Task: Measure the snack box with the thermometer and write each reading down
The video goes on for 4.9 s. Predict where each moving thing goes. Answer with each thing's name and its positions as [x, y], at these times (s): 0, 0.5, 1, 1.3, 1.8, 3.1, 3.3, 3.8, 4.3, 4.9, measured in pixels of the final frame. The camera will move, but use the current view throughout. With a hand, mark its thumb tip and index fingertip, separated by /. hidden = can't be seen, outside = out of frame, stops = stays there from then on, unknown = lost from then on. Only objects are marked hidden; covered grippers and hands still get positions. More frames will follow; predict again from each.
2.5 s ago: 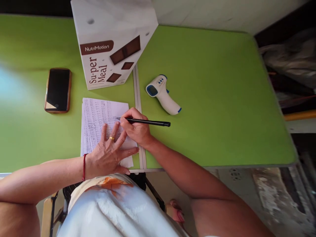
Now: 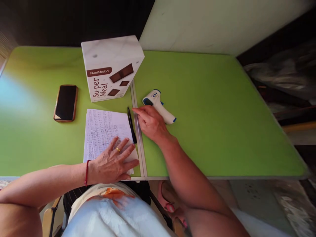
white and blue infrared thermometer: [159, 106] [156, 105] [153, 105] [153, 104] [153, 108] [153, 103] [153, 103] [152, 104] [152, 104] [154, 99]
right hand: [140, 114]/[130, 109] [150, 113]/[157, 106] [148, 111]/[151, 108] [147, 110]/[152, 104] [119, 116]/[116, 115] [146, 111]/[151, 109] [146, 111]/[152, 109] [146, 111]/[151, 109] [146, 111]/[151, 109] [147, 104]/[150, 101]

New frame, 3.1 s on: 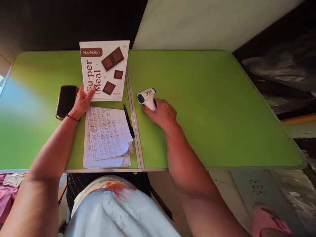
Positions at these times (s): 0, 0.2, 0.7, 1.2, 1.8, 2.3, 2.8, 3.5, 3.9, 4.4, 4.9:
white Super Meal snack box: [104, 70] [104, 71] [104, 71] [104, 71] [105, 74] [109, 79] stops
white and blue infrared thermometer: [150, 101] [149, 101] [149, 101] [149, 101] [149, 96] [121, 112] [118, 113] [116, 111] stops
left hand: [94, 88]/[95, 84] [94, 88]/[95, 84] [94, 88]/[95, 84] [94, 88]/[95, 84] [97, 90]/[95, 85] [101, 99]/[97, 91] stops
right hand: [144, 108]/[149, 106] [144, 108]/[149, 107] [144, 108]/[149, 107] [144, 108]/[148, 107] [142, 101]/[146, 99] [112, 117]/[114, 115] [109, 116]/[112, 115] [107, 113]/[110, 114] stops

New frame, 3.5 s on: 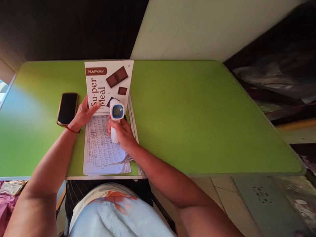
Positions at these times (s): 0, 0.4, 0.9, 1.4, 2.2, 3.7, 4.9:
black pen: hidden hidden hidden hidden hidden [152, 132] [141, 124]
white and blue infrared thermometer: [116, 118] [116, 119] [116, 118] [115, 119] [117, 118] [144, 113] [144, 113]
left hand: [101, 104]/[100, 99] [101, 104]/[99, 98] [101, 104]/[99, 98] [101, 105]/[99, 100] [101, 104]/[98, 99] [110, 127]/[107, 116] [109, 128]/[106, 117]
right hand: [107, 119]/[110, 120] [108, 119]/[110, 122] [107, 120]/[109, 122] [106, 119]/[109, 122] [111, 117]/[112, 121] [137, 118]/[131, 113] [120, 125]/[122, 129]

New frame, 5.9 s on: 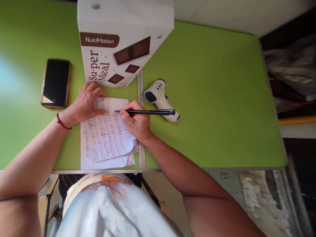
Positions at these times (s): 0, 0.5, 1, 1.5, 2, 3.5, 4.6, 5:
black pen: [146, 112] [146, 112] [147, 112] [148, 111] [149, 110] [144, 122] stops
white Super Meal snack box: [121, 41] [121, 41] [121, 41] [121, 41] [121, 41] hidden [106, 52] [107, 50]
white and blue infrared thermometer: [161, 99] [161, 99] [161, 99] [161, 99] [161, 99] [151, 98] [133, 69] [128, 68]
right hand: [122, 110]/[123, 116] [123, 110]/[124, 116] [123, 111]/[126, 115] [124, 109]/[127, 114] [125, 109]/[126, 114] [146, 105]/[151, 104] [116, 70]/[118, 80] [112, 66]/[115, 79]

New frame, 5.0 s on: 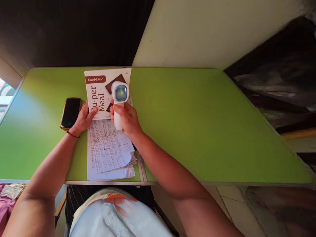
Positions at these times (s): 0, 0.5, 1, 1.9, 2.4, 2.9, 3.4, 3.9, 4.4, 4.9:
black pen: [134, 135] [134, 135] [134, 135] [134, 135] [134, 135] [134, 135] [134, 135] [134, 135] [139, 124] [135, 122]
white Super Meal snack box: [107, 93] [107, 94] [107, 94] [108, 94] [108, 93] [109, 94] [109, 90] [116, 87] stops
white and blue infrared thermometer: [119, 103] [119, 104] [119, 104] [120, 103] [120, 104] [148, 104] [149, 115] [151, 119] stops
left hand: [98, 108]/[99, 104] [98, 109]/[100, 104] [98, 109]/[100, 105] [99, 109]/[100, 105] [98, 109]/[98, 104] [99, 110]/[97, 101] [98, 109]/[95, 99] [99, 111]/[89, 116] [111, 124]/[112, 120] [113, 126]/[114, 120]
right hand: [110, 102]/[114, 108] [110, 102]/[113, 110] [110, 103]/[113, 110] [112, 103]/[113, 111] [112, 104]/[114, 110] [139, 108]/[142, 110] [144, 120]/[149, 117] [127, 129]/[132, 123] [140, 123]/[138, 116] [122, 124]/[124, 124]

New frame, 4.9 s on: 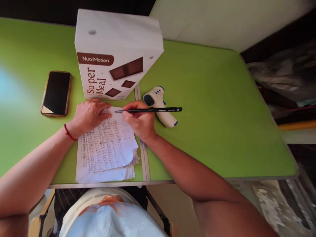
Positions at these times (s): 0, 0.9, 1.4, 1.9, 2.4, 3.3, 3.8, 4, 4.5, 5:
black pen: [150, 110] [147, 119] [146, 119] [148, 119] [148, 120] [150, 118] [149, 118] [153, 119] [139, 121] [131, 123]
white Super Meal snack box: [117, 56] [117, 56] [117, 56] [117, 56] [117, 56] [117, 56] [117, 56] [117, 56] [117, 56] [110, 61]
white and blue infrared thermometer: [159, 105] [159, 105] [159, 105] [159, 105] [159, 105] [159, 105] [159, 105] [159, 105] [159, 105] [149, 96]
left hand: [108, 113]/[109, 107] [108, 113]/[108, 107] [107, 113]/[108, 107] [106, 113]/[107, 107] [107, 113]/[107, 107] [107, 113]/[108, 107] [108, 113]/[108, 107] [108, 113]/[108, 107] [93, 91]/[92, 91] [102, 95]/[90, 66]
right hand: [122, 112]/[123, 111] [120, 117]/[123, 121] [121, 117]/[123, 121] [122, 117]/[124, 121] [122, 116]/[125, 120] [124, 116]/[126, 120] [123, 115]/[126, 119] [127, 114]/[129, 120] [136, 107]/[124, 104] [144, 107]/[139, 96]

